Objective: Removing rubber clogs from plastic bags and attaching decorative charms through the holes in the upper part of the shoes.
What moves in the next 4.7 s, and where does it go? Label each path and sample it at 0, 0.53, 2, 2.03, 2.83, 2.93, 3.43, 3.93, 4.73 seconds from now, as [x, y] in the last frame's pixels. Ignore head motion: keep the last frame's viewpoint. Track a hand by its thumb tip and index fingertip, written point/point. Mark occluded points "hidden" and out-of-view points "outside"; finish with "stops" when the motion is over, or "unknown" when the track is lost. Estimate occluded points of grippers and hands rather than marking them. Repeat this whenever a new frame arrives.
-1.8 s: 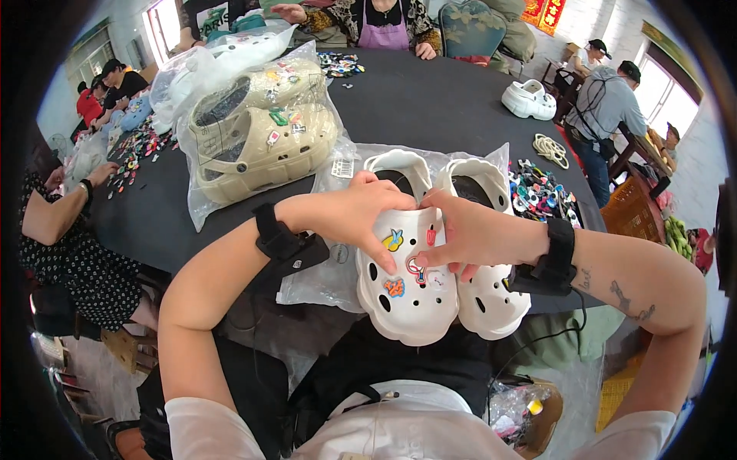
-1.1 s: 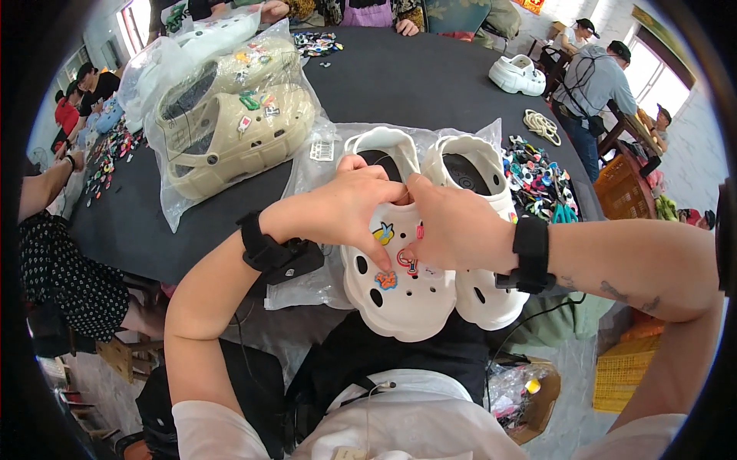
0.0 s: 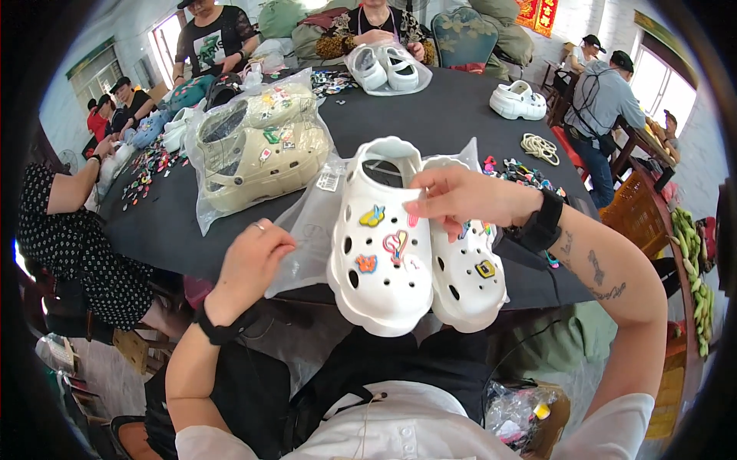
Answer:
white clog with baseball charm: [385, 239] [375, 237] [385, 262] stops
empty clear plastic bag: [309, 230] [315, 229] [190, 307] [184, 307] [339, 208] [369, 178] [390, 105] [486, 112] [473, 177]
left hand: [287, 251]/[285, 247] [297, 267]/[297, 261] [76, 294]/[86, 295] [73, 291]/[83, 292] [223, 129]/[235, 114] [282, 145]/[280, 115] [330, 120]/[318, 86] [434, 153]/[446, 121] [445, 197]/[463, 158]
right hand: [409, 209]/[414, 216] [399, 229]/[401, 206] [433, 236]/[430, 202] [433, 234]/[428, 196] [358, 230]/[353, 189] [392, 148]/[383, 113] [481, 187]/[438, 107] [468, 165]/[467, 82] [477, 214]/[466, 186]

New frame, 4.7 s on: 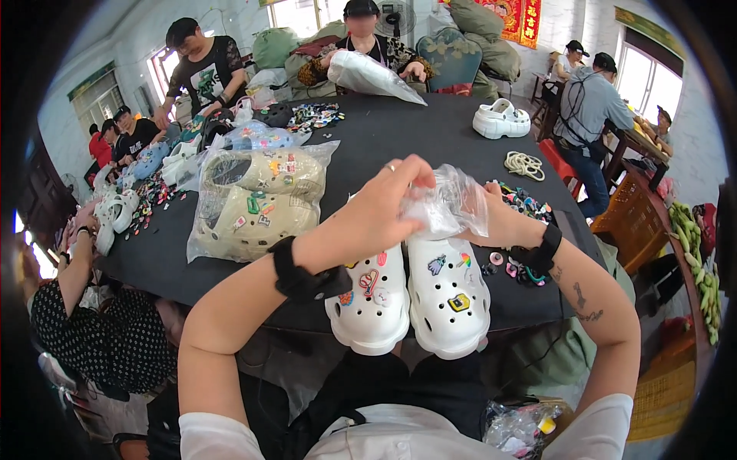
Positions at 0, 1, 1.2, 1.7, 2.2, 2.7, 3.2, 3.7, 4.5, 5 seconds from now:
white clog with baseball charm: [368, 293] [368, 293] [368, 293] [368, 293] [368, 293] [368, 276] [369, 286] [365, 283] [115, 272] [149, 248]
white clog with yellow square charm: [447, 282] [448, 286] [449, 285] [446, 286] [446, 287] [444, 283] [448, 282] [443, 280] [146, 251] [181, 246]
empty clear plastic bag: [447, 205] [440, 211] [440, 211] [430, 227] [433, 230] [424, 230] [434, 231] [440, 229] [136, 215] hidden
left hand: [416, 228]/[432, 188] [434, 288]/[414, 243] [423, 280]/[421, 231] [426, 290]/[417, 230] [418, 295]/[412, 241] [382, 302]/[376, 228] [401, 288]/[408, 242] [425, 251]/[404, 258] [127, 209]/[125, 235] [182, 192]/[169, 194]
right hand: [456, 240]/[444, 213] [444, 278]/[449, 220] [441, 281]/[445, 223] [440, 286]/[441, 248] [441, 292]/[439, 219] [438, 297]/[429, 242] [441, 291]/[437, 229] [506, 282]/[499, 269] [497, 303]/[498, 277] [487, 310]/[491, 294]

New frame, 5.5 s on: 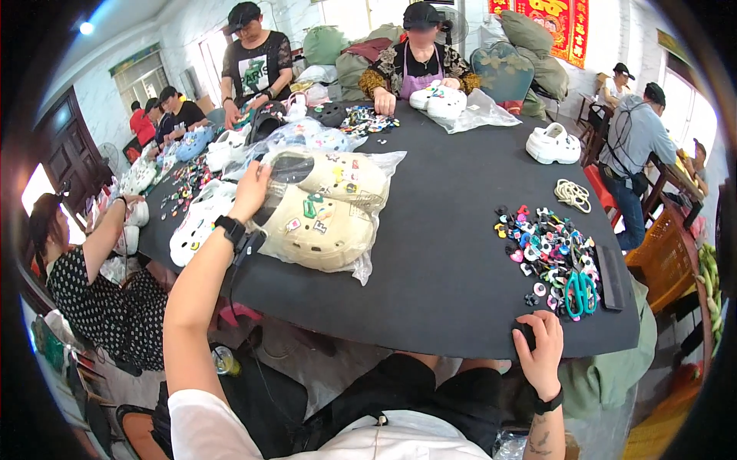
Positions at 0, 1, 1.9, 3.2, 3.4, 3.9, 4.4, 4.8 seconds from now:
clear zip bag with printed label: [322, 209] [417, 230] [399, 273] [424, 278] [424, 280] [419, 282] stops
beige clog with green charms: [313, 230] [439, 242] [441, 265] [461, 256] [460, 256] [457, 256] stops
beige clog with star charm: [330, 177] [401, 190] [366, 255] [382, 266] stops
left hand: [269, 166]/[261, 169] [317, 178]/[329, 183] [363, 347]/[361, 333] [359, 371]/[363, 367] [356, 377]/[356, 377] [333, 372]/[335, 375] [328, 365]/[332, 368] [357, 383]/[345, 370]
right hand: [518, 334]/[526, 322] [516, 334]/[522, 322] [454, 378]/[460, 360] [403, 386]/[388, 369] [406, 388]/[395, 375] [475, 357]/[474, 357] [528, 345]/[535, 342] [529, 339]/[538, 319]

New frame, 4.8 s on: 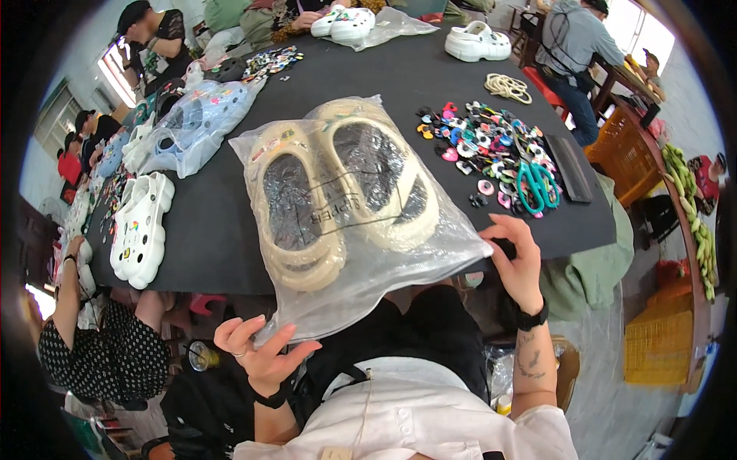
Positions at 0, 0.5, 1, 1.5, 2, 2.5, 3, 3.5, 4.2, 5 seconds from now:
clear zip bag with printed label: [346, 213] [346, 207] [347, 205] [342, 197] [332, 193] [346, 203] [381, 218] [354, 209] [356, 213] [300, 197]
beige clog with green charms: [378, 172] [381, 174] [378, 171] [368, 165] [360, 161] [361, 159] [388, 168] [382, 170] [404, 173] [508, 145]
beige clog with star charm: [290, 202] [293, 197] [296, 198] [303, 199] [305, 200] [309, 207] [364, 252] [356, 260] [373, 264] [531, 258]
red striped cup charm: hidden hidden hidden hidden hidden hidden [302, 247] [293, 253] [315, 252] [490, 298]
white bear charm: hidden hidden hidden hidden hidden hidden [309, 226] [303, 230] [324, 231] [478, 274]
blue and yellow peace charm: hidden hidden hidden hidden hidden hidden [311, 202] [306, 206] [328, 207] [457, 252]
left hand: [309, 339]/[288, 329] [296, 346]/[291, 343] [317, 355]/[317, 353] [332, 311]/[339, 287] [283, 305]/[286, 280] [263, 121]/[266, 128] [303, 165]/[301, 179] [263, 140]/[262, 148] [281, 135]/[285, 153] [216, 160]/[210, 157]
right hand: [489, 247]/[492, 222] [483, 240]/[481, 224] [481, 240]/[480, 226] [492, 279]/[486, 271] [375, 289]/[349, 249] [333, 303]/[348, 249] [419, 261]/[442, 245] [440, 268]/[461, 265] [468, 277]/[453, 254] [634, 223]/[636, 203]

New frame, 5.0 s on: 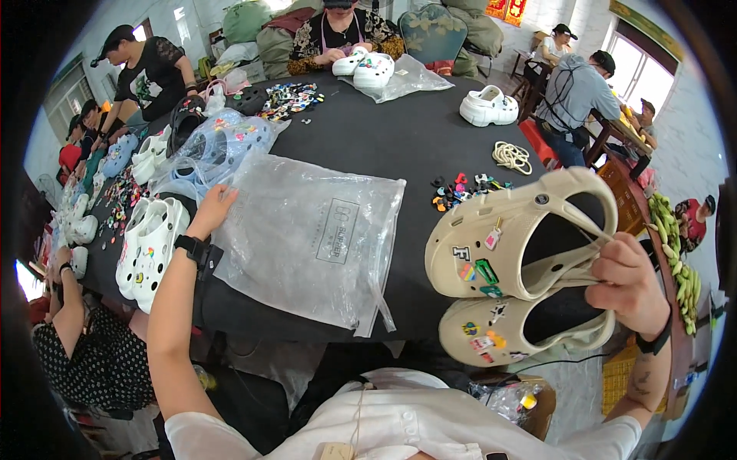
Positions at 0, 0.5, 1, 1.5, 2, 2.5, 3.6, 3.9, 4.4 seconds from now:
clear zip bag with printed label: [311, 242] [276, 227] stops
beige clog with green charms: [512, 236] [371, 255] [347, 264] [361, 243] stops
beige clog with star charm: [518, 324] [434, 329] [428, 276] [428, 276] [428, 276] [427, 276] stops
red striped cup charm: [487, 356] [422, 388] [457, 304] [457, 304] [457, 304] [457, 304] [453, 302] [467, 290] [496, 284]
white bear charm: [481, 343] [404, 379] [439, 302] stops
blue and yellow peace charm: [470, 329] [380, 372] [422, 310] stops
left hand: [234, 195]/[226, 189] [299, 262]/[324, 238] [326, 310]/[306, 269] [325, 303]/[300, 258] outside/[346, 451] [364, 387]/[375, 359] [419, 362]/[434, 333] [418, 363]/[433, 333] [418, 365]/[428, 330]
right hand: [599, 308]/[602, 296] [496, 240]/[497, 232] [474, 329]/[478, 249] [449, 370]/[471, 292] [540, 439]/[513, 446] [450, 334]/[475, 303] [450, 313]/[455, 304] [473, 284]/[474, 292] [500, 286]/[505, 290]

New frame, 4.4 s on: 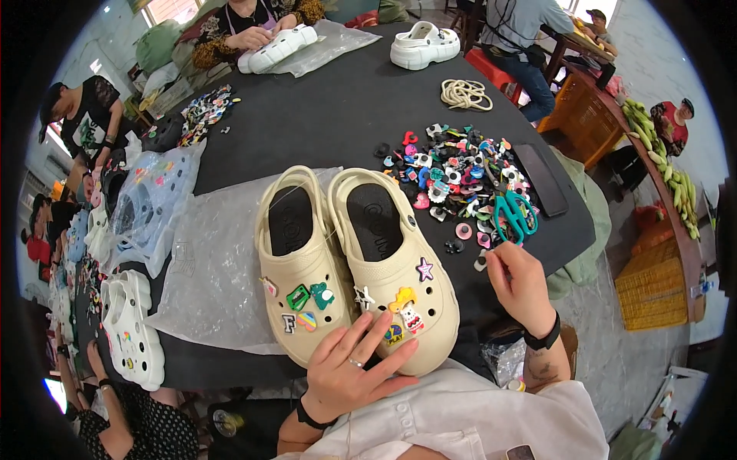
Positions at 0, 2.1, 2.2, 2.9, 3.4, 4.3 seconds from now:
white bear charm: [410, 319] [483, 240] [483, 240] [484, 258] stops
blue and yellow peace charm: [394, 335] [394, 335] [394, 335] [394, 335] [394, 333] [358, 339]
left hand: [413, 377]/[412, 342] [412, 371]/[411, 336] [411, 370]/[410, 336] [410, 331]/[373, 336] [389, 333]/[383, 339] [356, 332]/[353, 346]
right hand: [487, 261]/[495, 264] [482, 243]/[492, 254] [484, 240]/[496, 252] [407, 379]/[437, 334] [403, 374]/[430, 335] [404, 371]/[436, 341]

